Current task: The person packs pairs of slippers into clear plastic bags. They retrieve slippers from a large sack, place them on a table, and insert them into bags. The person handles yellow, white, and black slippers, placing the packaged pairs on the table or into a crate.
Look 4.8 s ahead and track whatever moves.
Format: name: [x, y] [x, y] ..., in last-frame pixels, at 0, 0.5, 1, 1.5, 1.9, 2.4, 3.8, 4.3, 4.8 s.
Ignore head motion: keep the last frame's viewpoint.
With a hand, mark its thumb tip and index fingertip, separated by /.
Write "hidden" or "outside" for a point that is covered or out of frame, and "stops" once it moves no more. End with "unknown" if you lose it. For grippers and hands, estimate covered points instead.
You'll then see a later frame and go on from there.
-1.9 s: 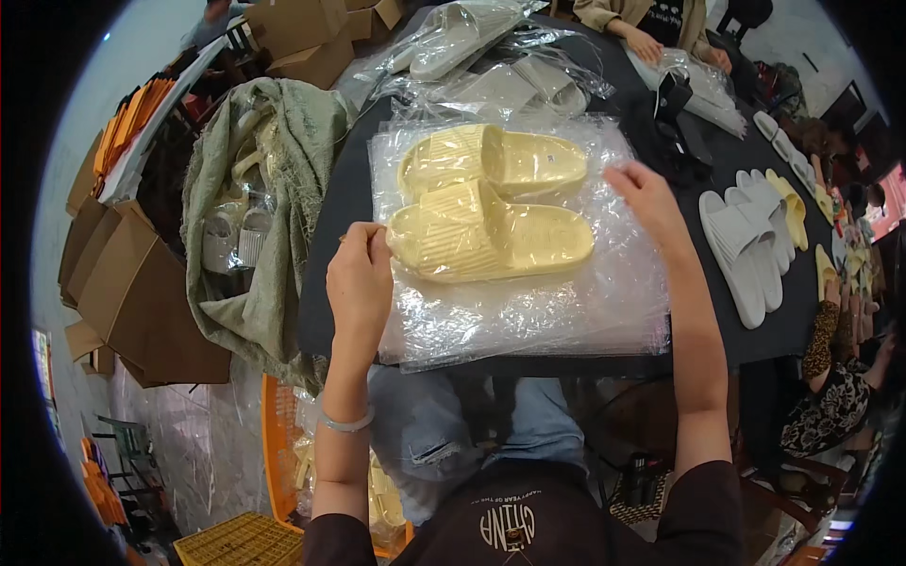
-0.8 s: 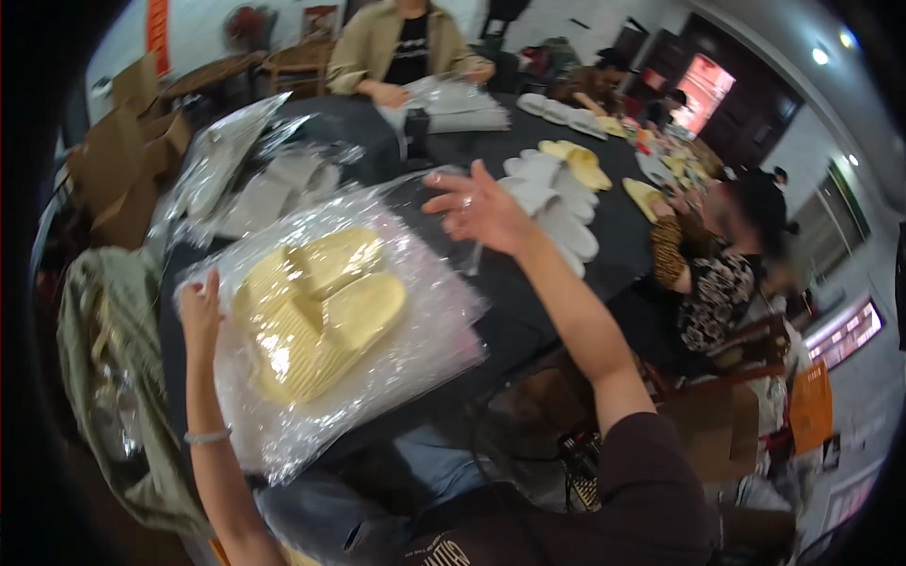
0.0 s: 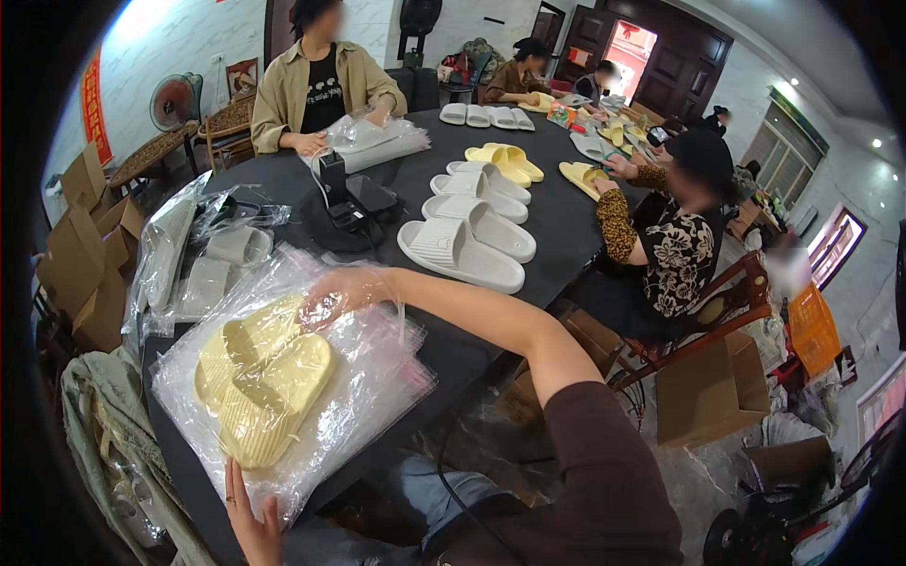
pair of yellow slippers: [263, 379] [262, 385] [252, 326] [315, 261] [277, 303] [335, 300] [311, 384] [286, 380] [257, 424]
clear plastic bag: [283, 371] [278, 371] [266, 305] [232, 298] [203, 313] [106, 349] [257, 394] [253, 404] [264, 390]
left hand: [263, 499]/[239, 467] [260, 499]/[237, 479] [188, 492]/[156, 482] unknown
right hand: [325, 330]/[303, 321] [258, 393]/[245, 377] [265, 293]/[253, 283] [411, 285]/[397, 274] [365, 295]/[353, 283] [320, 288]/[313, 275] [295, 376]/[279, 371] [272, 363]/[257, 352] [241, 412]/[236, 407]

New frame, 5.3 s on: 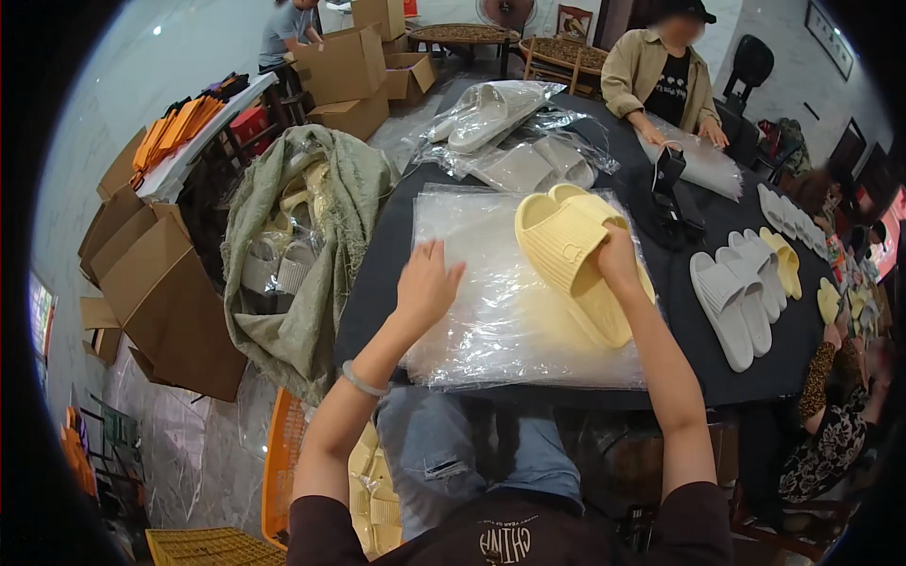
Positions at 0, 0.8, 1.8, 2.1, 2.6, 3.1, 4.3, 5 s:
pair of yellow slippers: [580, 262] [584, 263] [554, 304] [638, 286] [716, 325] [735, 344] [741, 301] [741, 301]
left hand: [461, 269]/[441, 243] [439, 240]/[416, 224] [445, 308]/[431, 277] stops
right hand: [585, 230]/[582, 224] [583, 237]/[596, 240] [550, 283]/[560, 278] [642, 263]/[639, 259] [716, 307]/[705, 294] [730, 328]/[725, 315] [646, 266]/[658, 253] [584, 269]/[628, 256]

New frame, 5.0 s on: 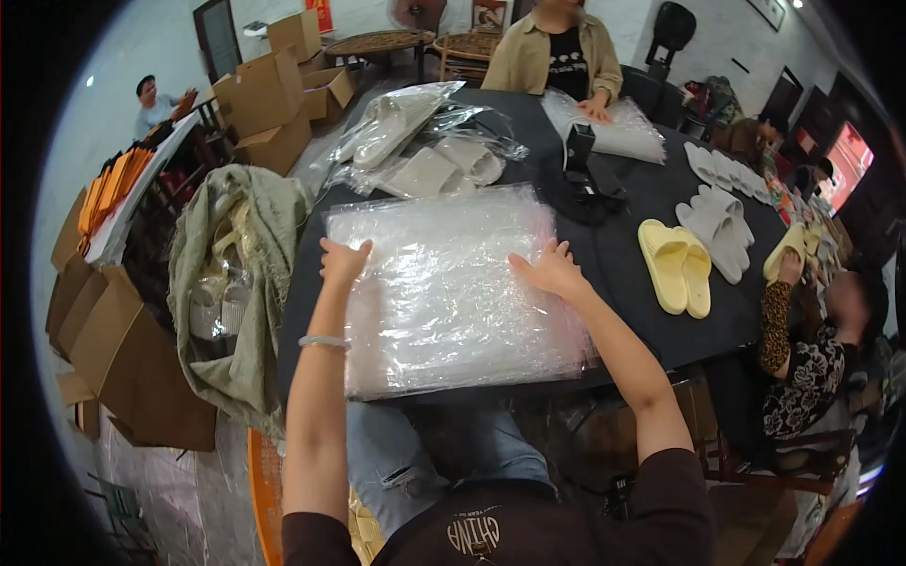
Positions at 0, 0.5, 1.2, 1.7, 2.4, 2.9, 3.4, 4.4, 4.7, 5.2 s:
stack of clear plastic bags: [456, 293] [465, 294] [455, 297] [433, 208] [439, 200] [453, 267] [442, 281] [452, 277] stops
left hand: [369, 243]/[320, 242] [373, 248]/[347, 262] [351, 237]/[347, 249] [300, 217]/[302, 206] [306, 212]/[307, 200] [349, 218]/[343, 239] [376, 265]/[357, 232] [411, 271]/[392, 247] [376, 272]/[359, 265] [364, 266]/[357, 277]
right hand: [510, 261]/[557, 241] [542, 249]/[557, 261] [545, 251]/[541, 239] [562, 223]/[561, 215] [565, 211]/[560, 201] [543, 234]/[547, 236] [504, 220]/[505, 199] [509, 205]/[509, 183] [577, 216]/[588, 195] [578, 240]/[590, 260]

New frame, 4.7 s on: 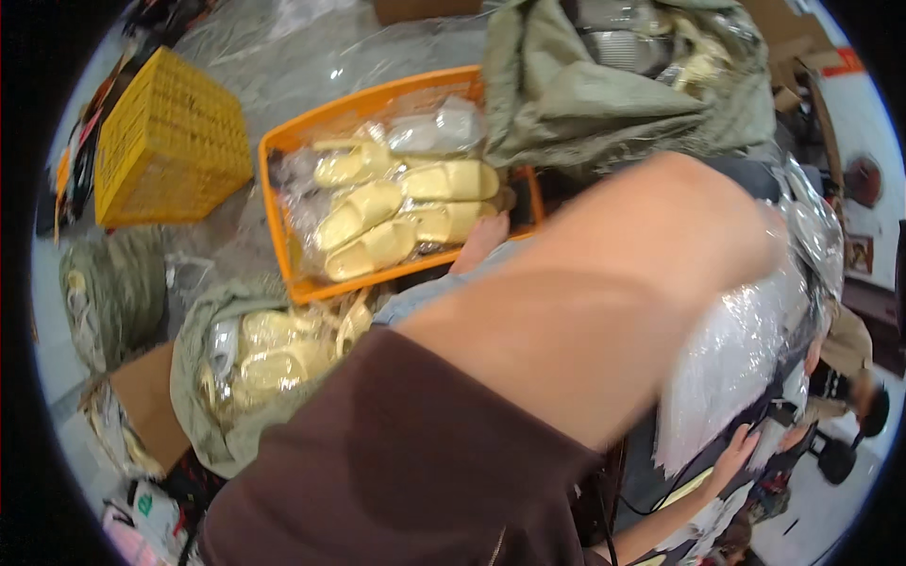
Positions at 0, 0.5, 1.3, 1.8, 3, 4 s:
stack of clear plastic bags: [729, 347] [714, 330] [724, 340] [735, 344] [359, 187] hidden
left hand: [730, 257]/[724, 225] [712, 217]/[697, 205] [753, 265]/[715, 237] [756, 259]/[745, 248] [303, 211]/[301, 211] [600, 12]/[633, 2]
right hand: [747, 426]/[756, 426] [724, 420]/[701, 425] [728, 417]/[711, 404] [716, 411]/[709, 403] [659, 235]/[651, 217] [657, 398]/[669, 395]

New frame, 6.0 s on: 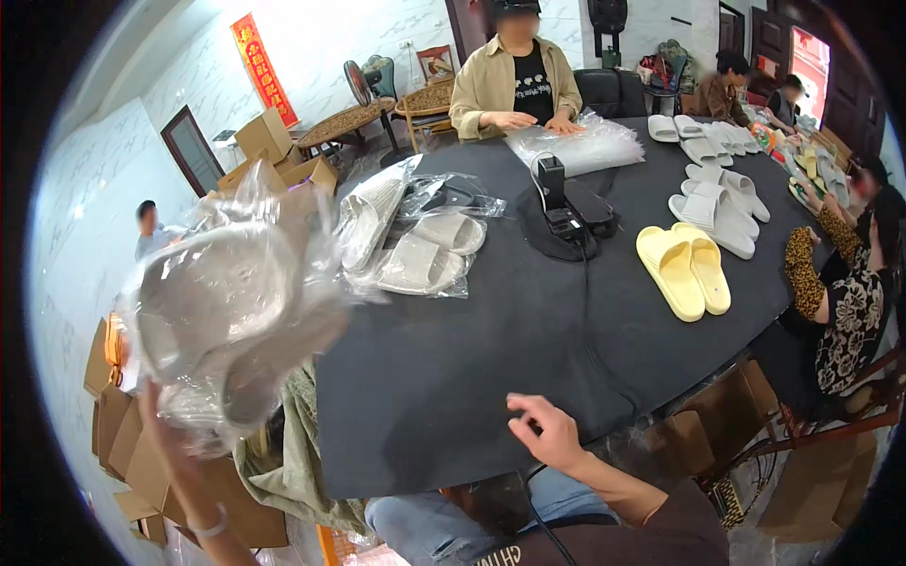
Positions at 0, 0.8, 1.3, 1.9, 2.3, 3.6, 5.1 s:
pair of white slippers: [224, 328] [458, 374] stops
clear plastic bag: [238, 311] [463, 373] [462, 383] stops
left hand: [147, 388]/[159, 371] [364, 452]/[370, 436] [380, 476]/[377, 468] [381, 483]/[370, 469] [377, 483]/[376, 477] [374, 487]/[375, 479] [372, 483]/[369, 475]
right hand: [517, 423]/[512, 402] [583, 369]/[583, 351] [565, 384]/[571, 357] [578, 390]/[577, 381] [586, 392]/[582, 382] [581, 388]/[577, 371] [571, 389]/[572, 371]

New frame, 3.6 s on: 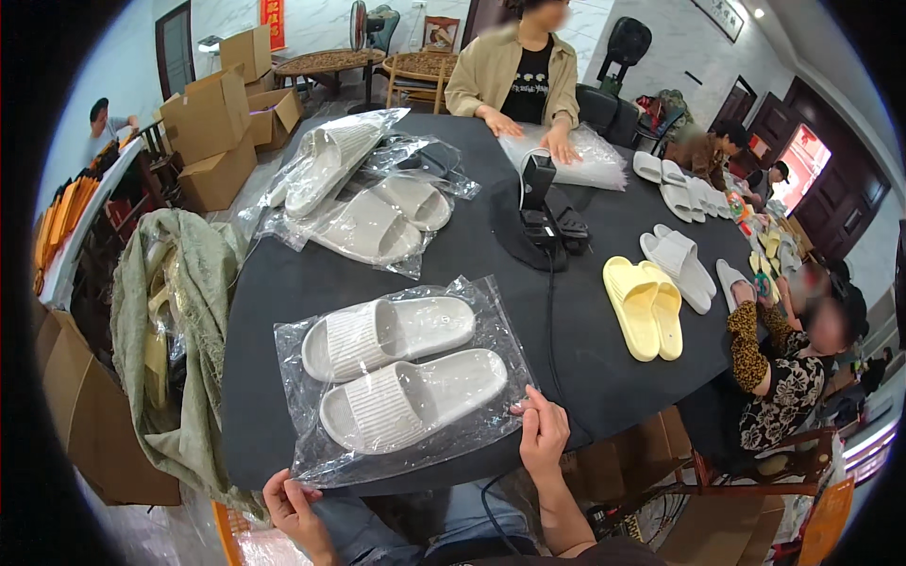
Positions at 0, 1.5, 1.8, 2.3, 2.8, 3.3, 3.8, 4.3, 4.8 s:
pair of white slippers: [402, 372] [402, 372] [402, 372] [402, 372] [402, 372] [400, 369] [406, 357] [417, 340] [405, 345]
clear plastic bag: [403, 382] [403, 382] [403, 382] [403, 382] [403, 382] [400, 382] [406, 368] [419, 355] [406, 356]
left hand: [285, 481]/[285, 471] [282, 476]/[278, 464] [284, 476]/[274, 462] [285, 482]/[277, 469] [277, 483]/[272, 465] [289, 328]/[286, 351] [283, 310]/[275, 319] [280, 304]/[276, 308] [297, 345]/[296, 374]
right hand: [532, 409]/[530, 390] [521, 408]/[526, 390] [528, 407]/[535, 386] [536, 407]/[544, 377] [534, 403]/[541, 372] [539, 399]/[541, 373] [501, 291]/[492, 271] [474, 256]/[474, 246] [472, 339]/[450, 306]

